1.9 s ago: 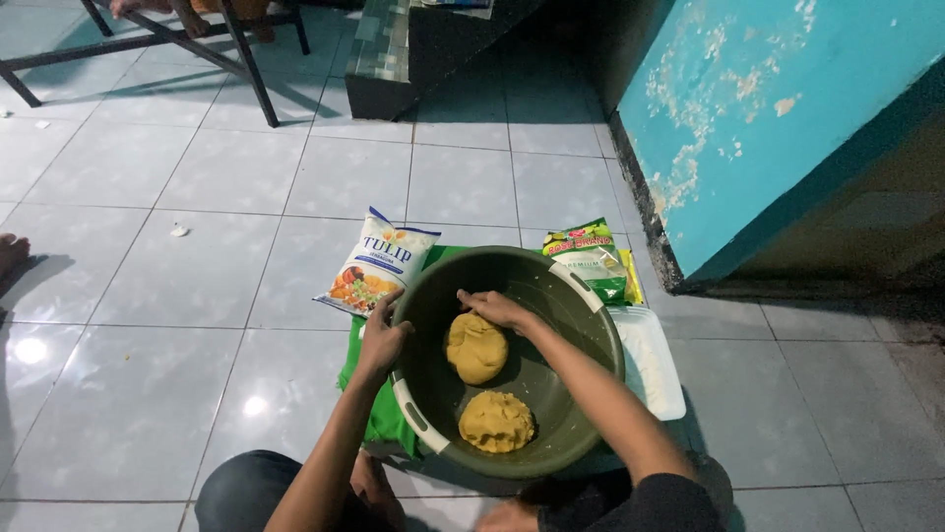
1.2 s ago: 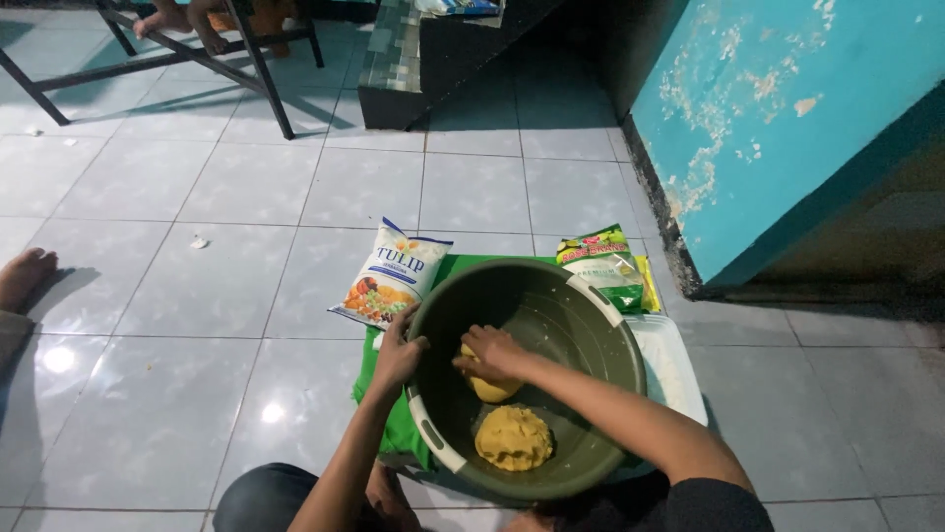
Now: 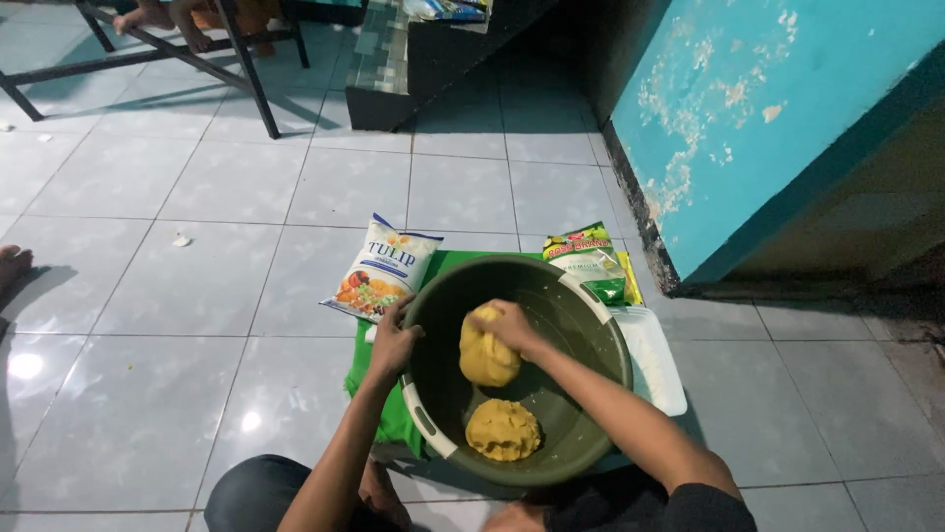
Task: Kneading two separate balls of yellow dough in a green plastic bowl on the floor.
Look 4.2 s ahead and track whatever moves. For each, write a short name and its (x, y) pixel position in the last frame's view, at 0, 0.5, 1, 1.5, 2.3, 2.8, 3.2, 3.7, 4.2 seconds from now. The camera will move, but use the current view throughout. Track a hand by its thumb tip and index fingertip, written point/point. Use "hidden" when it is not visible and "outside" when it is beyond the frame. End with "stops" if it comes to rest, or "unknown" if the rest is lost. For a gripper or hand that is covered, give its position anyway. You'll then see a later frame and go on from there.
yellow dough ball: (489, 349) (479, 351) (479, 359) (482, 357) (476, 363) (479, 366) (475, 382) (477, 364) (478, 376)
right hand: (466, 321)/(473, 314) (458, 299)/(461, 327) (460, 326)/(463, 327) (455, 303)/(461, 323) (442, 336)/(460, 339) (467, 346)/(451, 333) (447, 396)/(457, 372) (453, 346)/(460, 344) (447, 392)/(452, 352)

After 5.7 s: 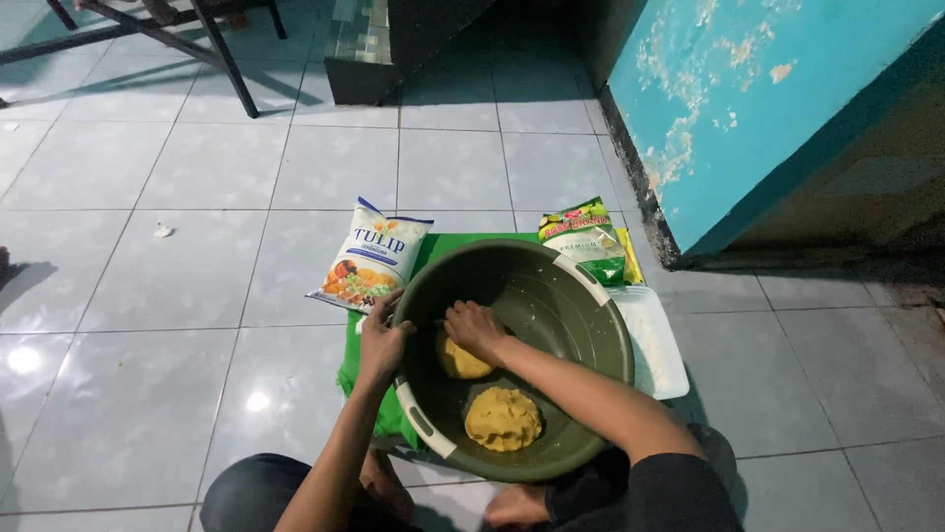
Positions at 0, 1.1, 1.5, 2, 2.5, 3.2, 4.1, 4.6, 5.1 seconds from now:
yellow dough ball: (467, 350) (468, 369) (468, 359) (469, 366) (481, 356) (475, 331) (463, 358) (472, 347) (476, 342)
right hand: (441, 321)/(454, 321) (446, 374)/(445, 345) (432, 328)/(448, 332) (439, 374)/(453, 330) (450, 345)/(462, 325) (453, 334)/(458, 301) (464, 374)/(449, 348) (449, 345)/(458, 305) (446, 354)/(455, 314)

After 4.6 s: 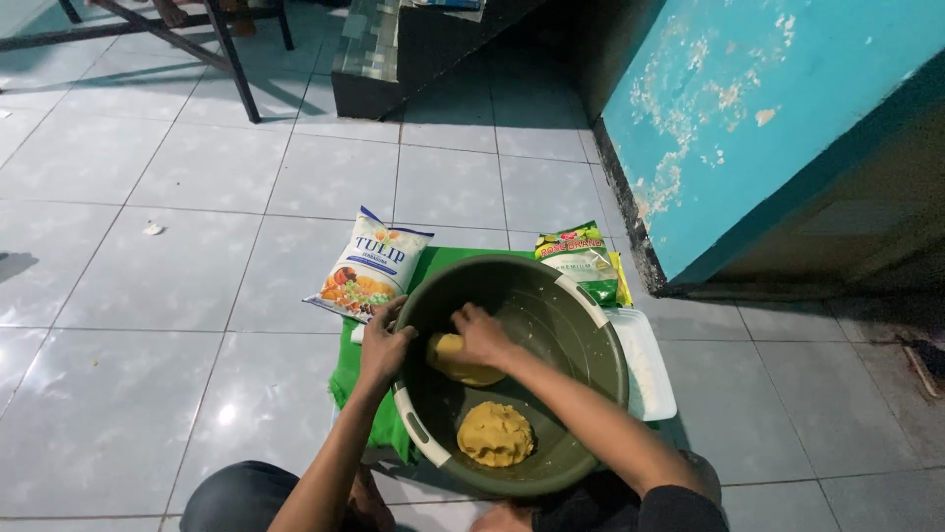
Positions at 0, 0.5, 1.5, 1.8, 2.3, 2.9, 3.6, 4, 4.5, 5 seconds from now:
yellow dough ball: (465, 359) (470, 354) (486, 350) (490, 347) (479, 369) (489, 354) (478, 369) (483, 360) (481, 371) (484, 349)
right hand: (443, 356)/(453, 317) (440, 365)/(451, 326) (473, 313)/(476, 312) (487, 299)/(471, 303) (461, 339)/(465, 341) (482, 311)/(483, 329) (453, 338)/(465, 341) (472, 302)/(471, 317) (471, 339)/(465, 343) (464, 323)/(475, 312)

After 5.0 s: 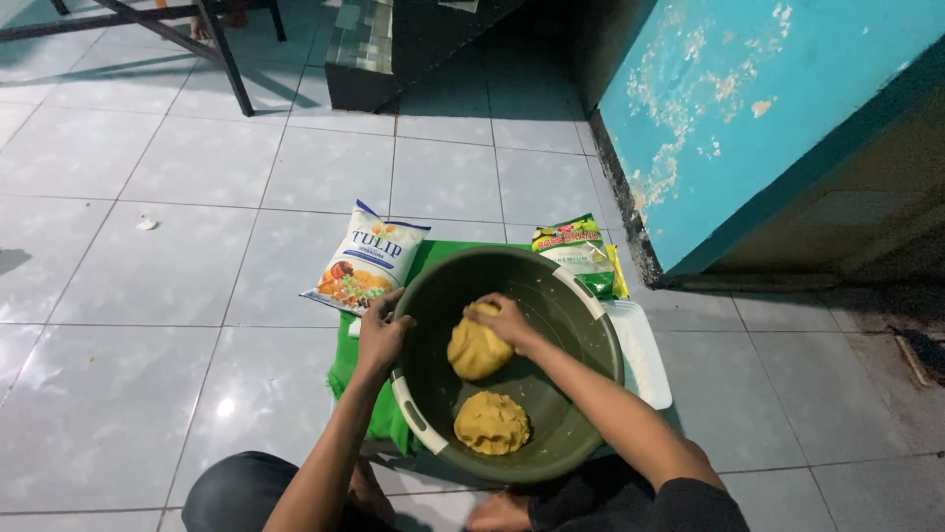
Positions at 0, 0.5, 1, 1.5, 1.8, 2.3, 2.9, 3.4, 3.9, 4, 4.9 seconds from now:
yellow dough ball: (480, 343) (472, 348) (475, 346) (457, 358) (464, 353) (458, 358) (472, 335) (458, 346) (468, 351) (457, 357) (467, 347)
right hand: (460, 317)/(471, 306) (453, 329)/(462, 318) (465, 297)/(465, 306) (440, 358)/(436, 337) (447, 313)/(451, 298) (440, 358)/(434, 331) (451, 319)/(462, 299) (439, 354)/(441, 322) (446, 335)/(463, 319) (436, 372)/(450, 326) (444, 279)/(462, 284)

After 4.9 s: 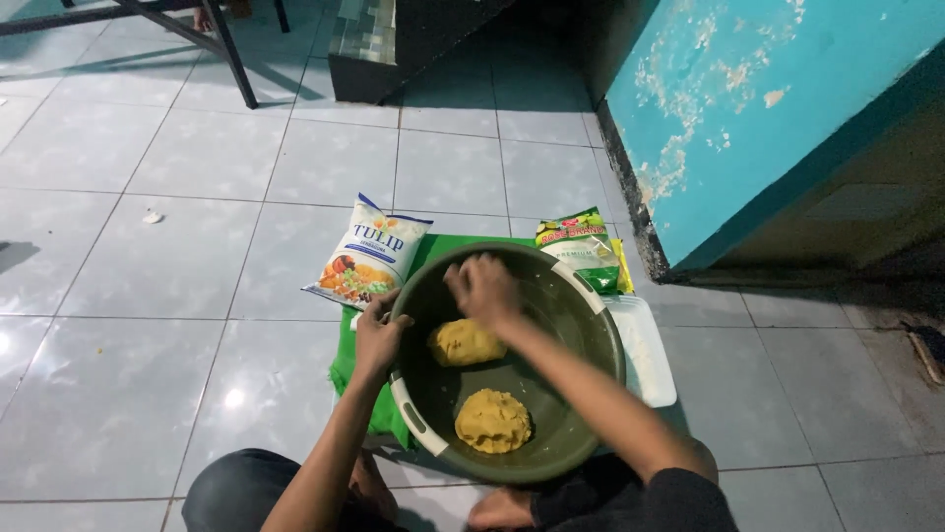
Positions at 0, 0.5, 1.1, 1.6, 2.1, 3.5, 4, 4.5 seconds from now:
right hand: (445, 273)/(463, 278) (436, 322)/(448, 309) (433, 308)/(461, 297) (426, 322)/(447, 302) (428, 324)/(447, 308) (510, 307)/(500, 322) (457, 293)/(468, 300) (433, 316)/(449, 306)

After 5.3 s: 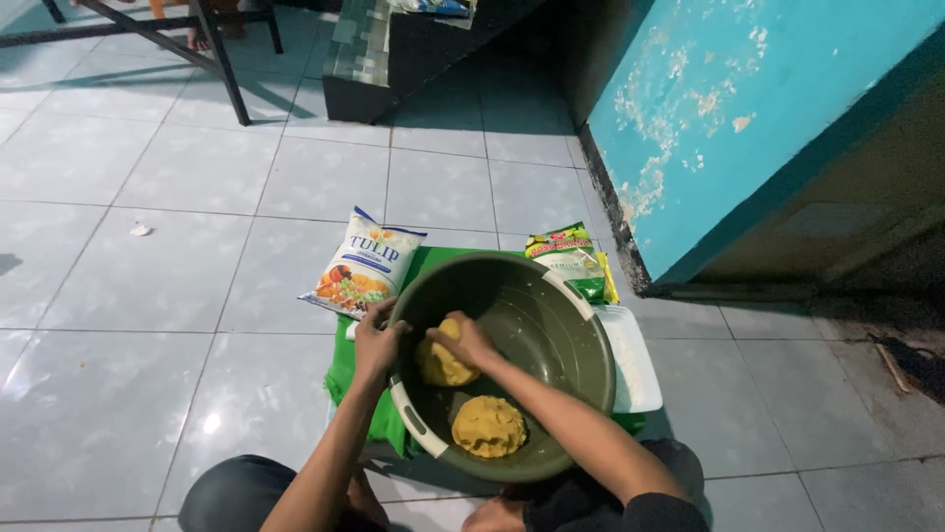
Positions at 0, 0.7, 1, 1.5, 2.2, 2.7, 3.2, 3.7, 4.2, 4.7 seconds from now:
yellow dough ball: (449, 355) (478, 346) (468, 347) (467, 348) (457, 345) (470, 336) (451, 357) (448, 364) (454, 361) (475, 341)
right hand: (430, 331)/(446, 320) (471, 303)/(478, 315) (437, 333)/(451, 313) (443, 324)/(460, 292) (431, 335)/(446, 310) (442, 326)/(464, 301) (443, 311)/(441, 311) (448, 319)/(459, 307) (434, 335)/(443, 340) (453, 296)/(469, 280)

